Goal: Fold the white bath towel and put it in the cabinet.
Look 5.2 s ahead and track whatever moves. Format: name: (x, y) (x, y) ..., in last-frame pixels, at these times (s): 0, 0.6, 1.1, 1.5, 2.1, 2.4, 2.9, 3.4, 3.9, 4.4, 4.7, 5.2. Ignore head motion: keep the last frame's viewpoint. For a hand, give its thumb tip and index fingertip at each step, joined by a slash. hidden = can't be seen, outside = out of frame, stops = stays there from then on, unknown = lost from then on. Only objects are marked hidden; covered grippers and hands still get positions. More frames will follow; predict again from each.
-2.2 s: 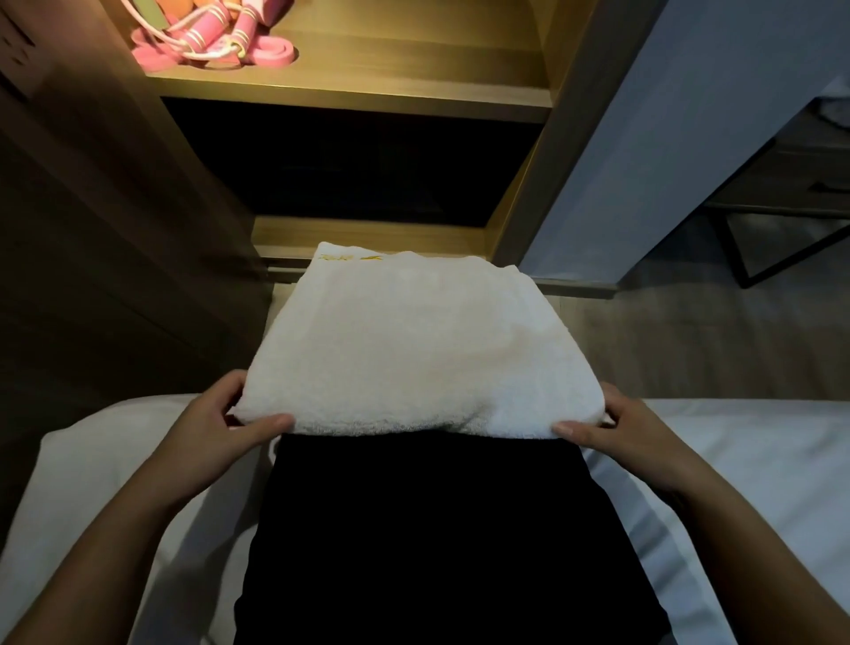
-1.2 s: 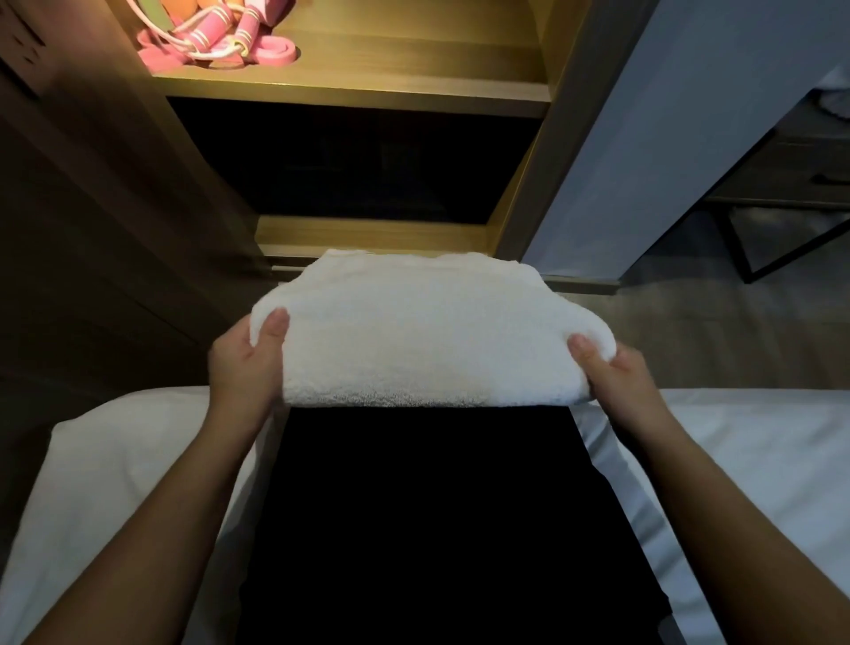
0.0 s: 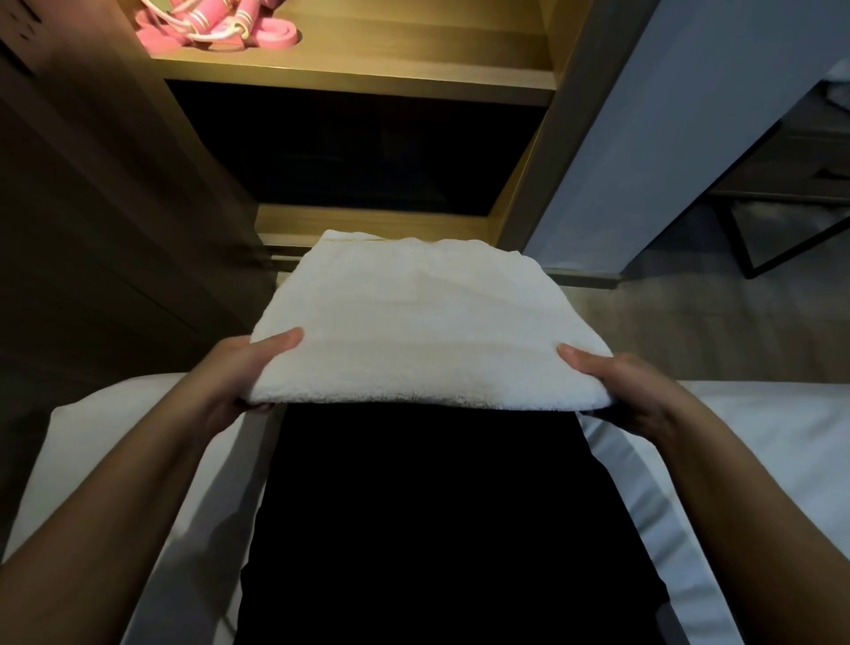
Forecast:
white bath towel with gold logo: (429, 326) (427, 335) (429, 345) (431, 353) (433, 376) (431, 375) (434, 378) (434, 369) (434, 370) (426, 337) (428, 331) (429, 338)
left hand: (300, 331)/(300, 349) (303, 325)/(311, 342) (316, 347)/(313, 359) (315, 317)/(316, 332) (312, 330)/(319, 344) (331, 280)/(330, 298) (338, 254)/(330, 285) (403, 275)/(384, 237) (370, 311)/(332, 280) (321, 269)/(291, 276) (413, 324)/(393, 277) (363, 339)/(330, 302)
right hand: (559, 349)/(547, 356) (568, 322)/(547, 349) (562, 350)/(543, 362) (549, 323)/(538, 335) (552, 332)/(539, 349) (529, 287)/(525, 310) (515, 263)/(516, 282) (461, 267)/(479, 232) (506, 304)/(535, 292) (519, 269)/(546, 265) (450, 317)/(468, 273) (515, 334)/(539, 305)

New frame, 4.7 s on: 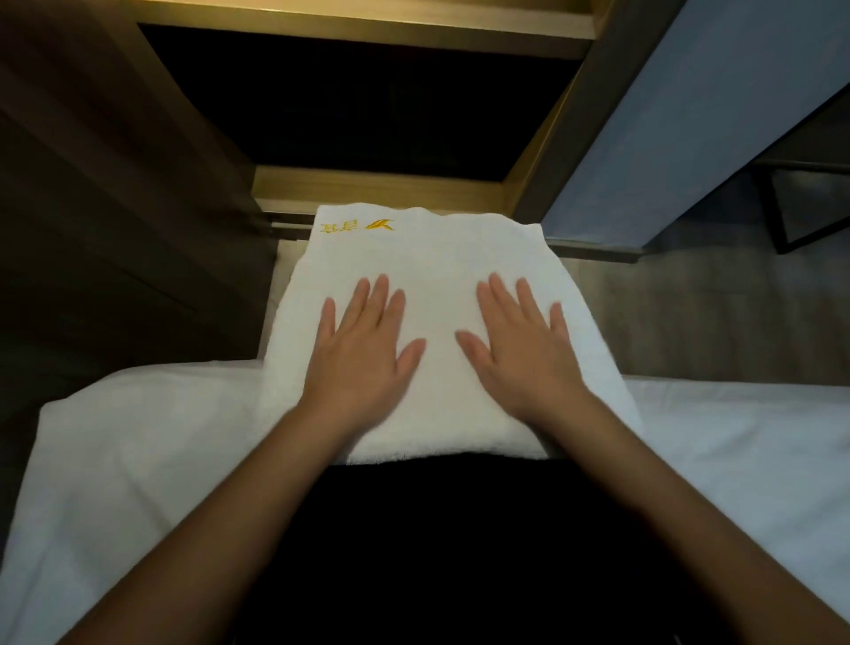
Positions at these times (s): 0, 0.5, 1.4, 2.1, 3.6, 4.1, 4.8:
white bath towel with gold logo: (438, 335) (438, 344) (435, 344) (434, 337) (436, 357) (441, 351) (442, 344)
left hand: (421, 329)/(400, 273) (366, 348)/(330, 300) (333, 363)/(282, 332) (396, 296)/(367, 255) (392, 452)/(387, 344) (381, 457)/(393, 385) (346, 274)/(345, 262)
right hand: (463, 322)/(484, 269) (535, 343)/(562, 305) (559, 357)/(579, 340) (472, 301)/(508, 259) (501, 451)/(491, 351) (514, 445)/(495, 379) (513, 289)/(517, 286)

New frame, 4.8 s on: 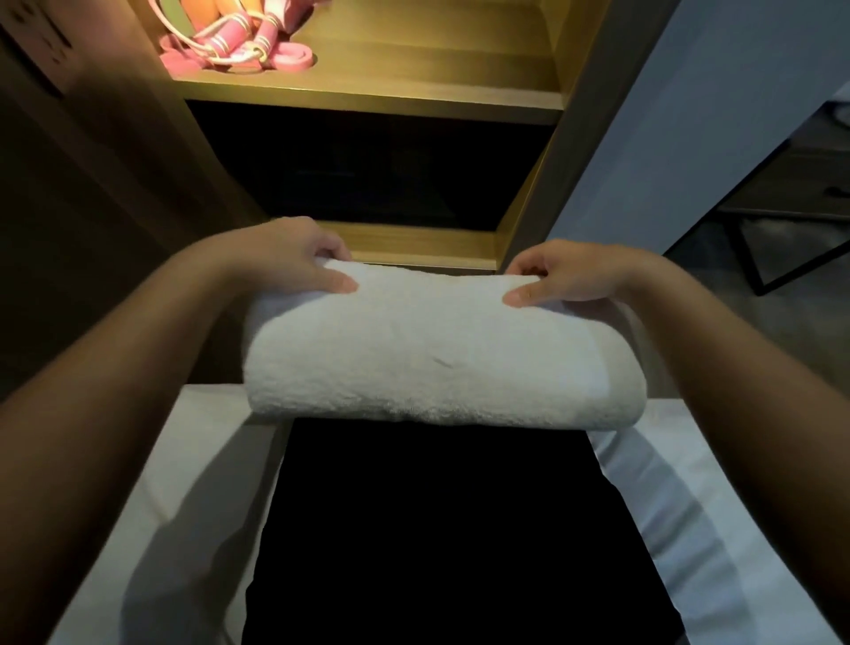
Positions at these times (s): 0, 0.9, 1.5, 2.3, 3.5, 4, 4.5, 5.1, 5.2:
white bath towel with gold logo: (441, 348) (443, 337) (444, 337) (441, 340) (447, 332) (468, 330) (459, 332) (468, 329) (466, 331)
left hand: (357, 285)/(356, 276) (329, 280)/(321, 289) (323, 299)/(322, 326) (357, 291)/(339, 264) (293, 316)/(301, 340) (377, 257)/(358, 283) (303, 293)/(307, 326) (340, 271)/(341, 298) (347, 269)/(346, 298)
right hand: (502, 298)/(506, 298) (429, 288)/(435, 265) (434, 285)/(438, 263) (425, 288)/(434, 265) (366, 298)/(378, 264) (393, 302)/(391, 266) (366, 309)/(370, 269) (376, 308)/(379, 269) (377, 311)/(377, 272)

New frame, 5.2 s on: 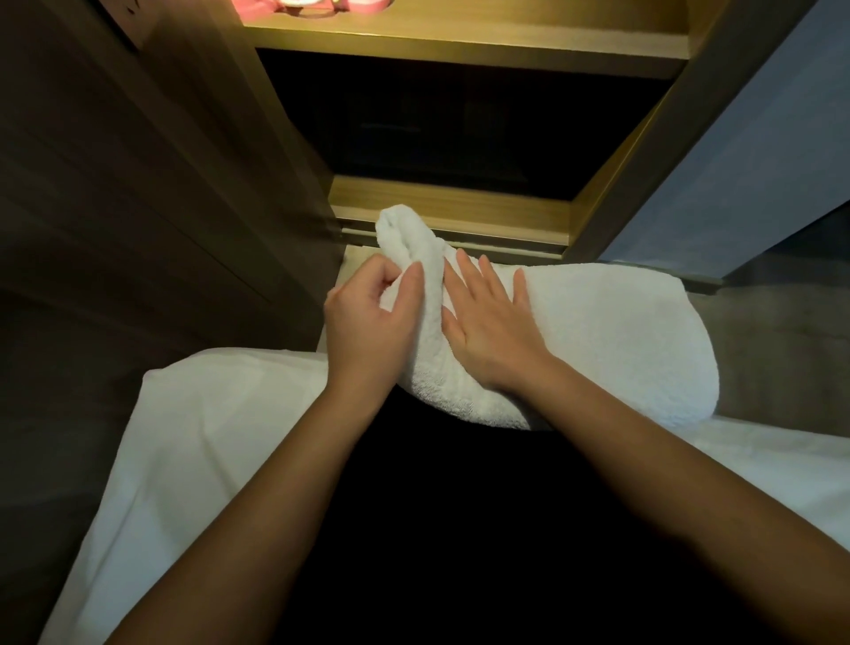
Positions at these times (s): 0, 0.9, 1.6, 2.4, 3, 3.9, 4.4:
white bath towel with gold logo: (539, 339) (525, 340) (510, 338) (490, 327) (505, 330) stops
left hand: (414, 261)/(410, 293) (361, 316)/(349, 310) (434, 301)/(412, 259) (569, 326)/(551, 276) (491, 369)/(487, 306) (391, 390)/(405, 320) (352, 382)/(384, 324)
right hand: (440, 306)/(443, 257) (428, 303)/(435, 254) (517, 311)/(541, 267) (599, 276)/(644, 263) (557, 329)/(565, 280) (591, 407)/(587, 337) (611, 425)/(611, 351)

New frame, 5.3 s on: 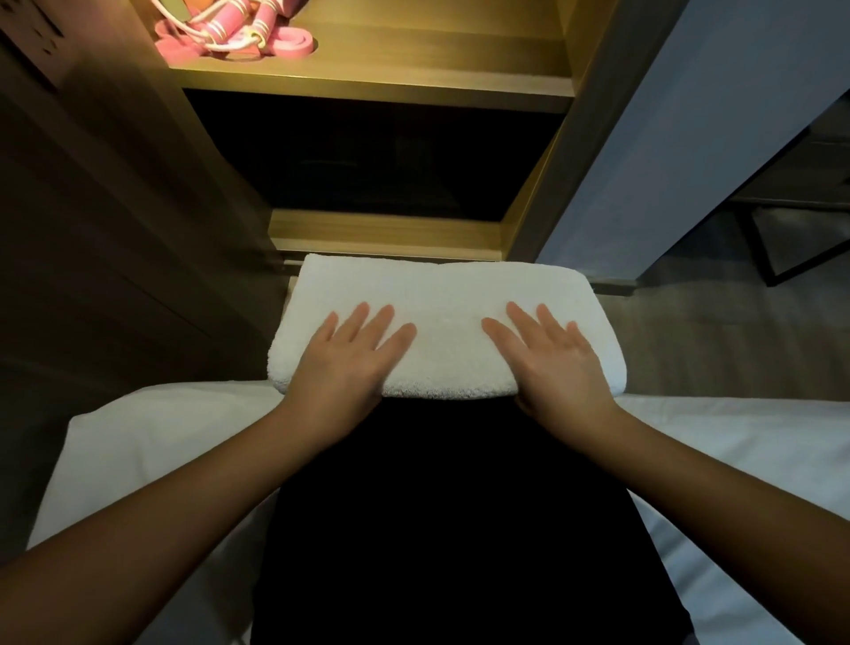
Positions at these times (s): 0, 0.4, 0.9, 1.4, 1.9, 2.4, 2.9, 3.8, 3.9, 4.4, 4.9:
white bath towel with gold logo: (446, 327) (441, 330) (442, 330) (445, 319) (453, 114) (452, 35) (454, 23) outside outside outside outside
left hand: (387, 391)/(407, 322) (373, 401)/(391, 333) (327, 275)/(341, 319) (331, 284)/(336, 311) (337, 72)/(336, 67) outside/(344, 15) (438, 18)/outside (443, 34)/outside (445, 29)/outside (445, 12)/outside outside
right hand: (502, 383)/(486, 314) (516, 386)/(500, 314) (548, 280)/(541, 318) (551, 296)/(543, 315) (565, 91)/(565, 84) outside (472, 24)/outside (489, 14)/outside (490, 3)/outside outside outside

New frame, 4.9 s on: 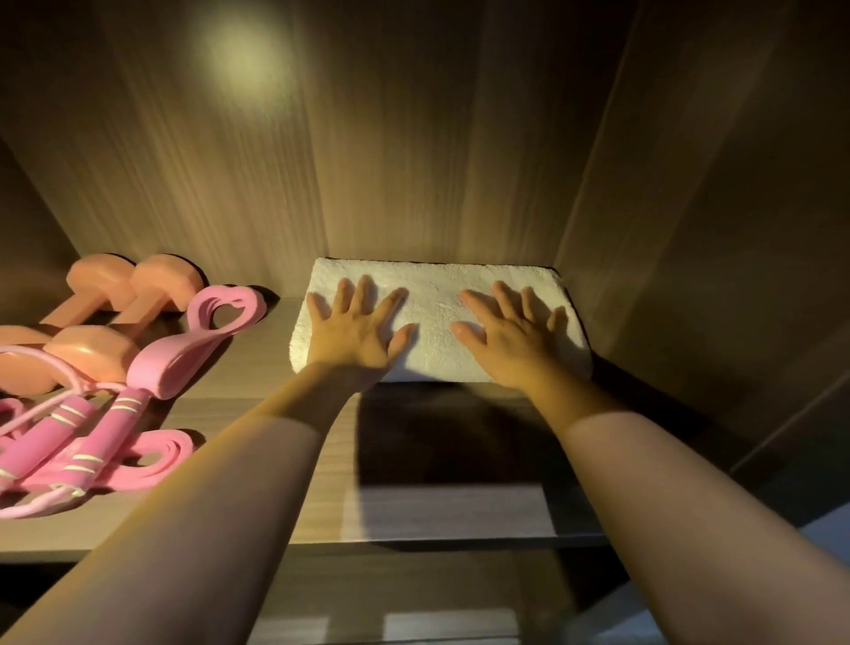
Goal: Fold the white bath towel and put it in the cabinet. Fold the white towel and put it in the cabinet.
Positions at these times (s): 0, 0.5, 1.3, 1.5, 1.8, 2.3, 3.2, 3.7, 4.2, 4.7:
white bath towel with gold logo: (438, 321) (442, 317) (448, 287) (448, 287) (448, 287) (448, 287) hidden hidden hidden hidden
left hand: (413, 324)/(403, 287) (410, 322)/(388, 289) outside/(403, 467) unknown
right hand: (456, 319)/(464, 287) (460, 319)/(472, 286) outside/(598, 499) unknown

